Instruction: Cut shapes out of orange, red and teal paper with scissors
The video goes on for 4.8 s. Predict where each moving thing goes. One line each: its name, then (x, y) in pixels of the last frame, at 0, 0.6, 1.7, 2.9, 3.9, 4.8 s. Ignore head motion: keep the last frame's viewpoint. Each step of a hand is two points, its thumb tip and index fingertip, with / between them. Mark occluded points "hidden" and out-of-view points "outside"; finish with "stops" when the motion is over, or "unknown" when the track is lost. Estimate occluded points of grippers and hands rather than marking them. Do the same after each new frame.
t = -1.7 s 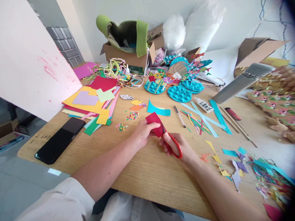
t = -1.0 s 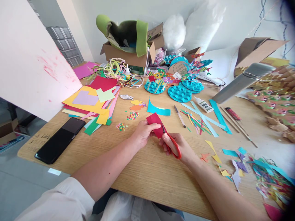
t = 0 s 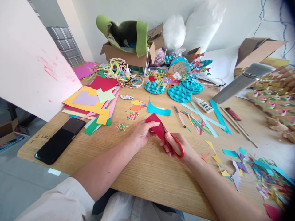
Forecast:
right hand: (164, 131)/(161, 146) (164, 130)/(161, 145) (162, 132)/(161, 145) (162, 131)/(162, 146) (161, 134)/(162, 147) (159, 136)/(164, 147)

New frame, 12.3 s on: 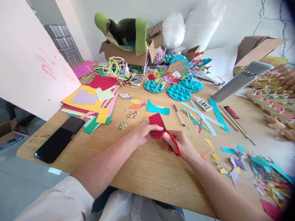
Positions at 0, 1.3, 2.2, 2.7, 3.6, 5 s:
red paper piece: (157, 124) (158, 121) (160, 119) (161, 118) (161, 119) (164, 119)
left hand: (165, 129)/(162, 126) (162, 126)/(160, 128) (162, 126)/(159, 126) (161, 124)/(159, 124) (162, 125)/(160, 126) (163, 122)/(159, 125)

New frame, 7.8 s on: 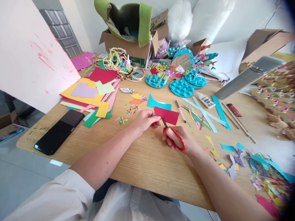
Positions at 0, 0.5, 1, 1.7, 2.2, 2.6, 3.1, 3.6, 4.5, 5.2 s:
red paper piece: (166, 116) (166, 116) (167, 117) (167, 117) (167, 117) (167, 117) (164, 119) (164, 117) (159, 117) (158, 120)
left hand: (161, 118)/(159, 121) (162, 120)/(160, 123) (162, 120)/(160, 122) (162, 119)/(159, 122) (162, 119)/(159, 122) (162, 120)/(159, 122) (161, 110)/(158, 111) (160, 112)/(156, 112) (164, 121)/(161, 120) (164, 123)/(163, 121)
right hand: (164, 127)/(165, 141) (162, 130)/(163, 140) (161, 131)/(165, 141) (162, 130)/(164, 141) (164, 128)/(164, 141) (163, 129)/(164, 140) (160, 133)/(164, 143) (163, 130)/(165, 142) (162, 131)/(165, 141) (166, 127)/(164, 141)

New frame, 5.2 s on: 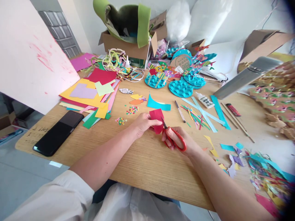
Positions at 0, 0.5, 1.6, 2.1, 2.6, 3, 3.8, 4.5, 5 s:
right hand: (165, 128)/(163, 142) (165, 128)/(163, 142) (165, 127)/(163, 141) (164, 127)/(163, 141) (161, 129)/(163, 141) (160, 131)/(163, 141) (159, 132)/(164, 141) (159, 131)/(165, 141) (161, 129)/(164, 141)

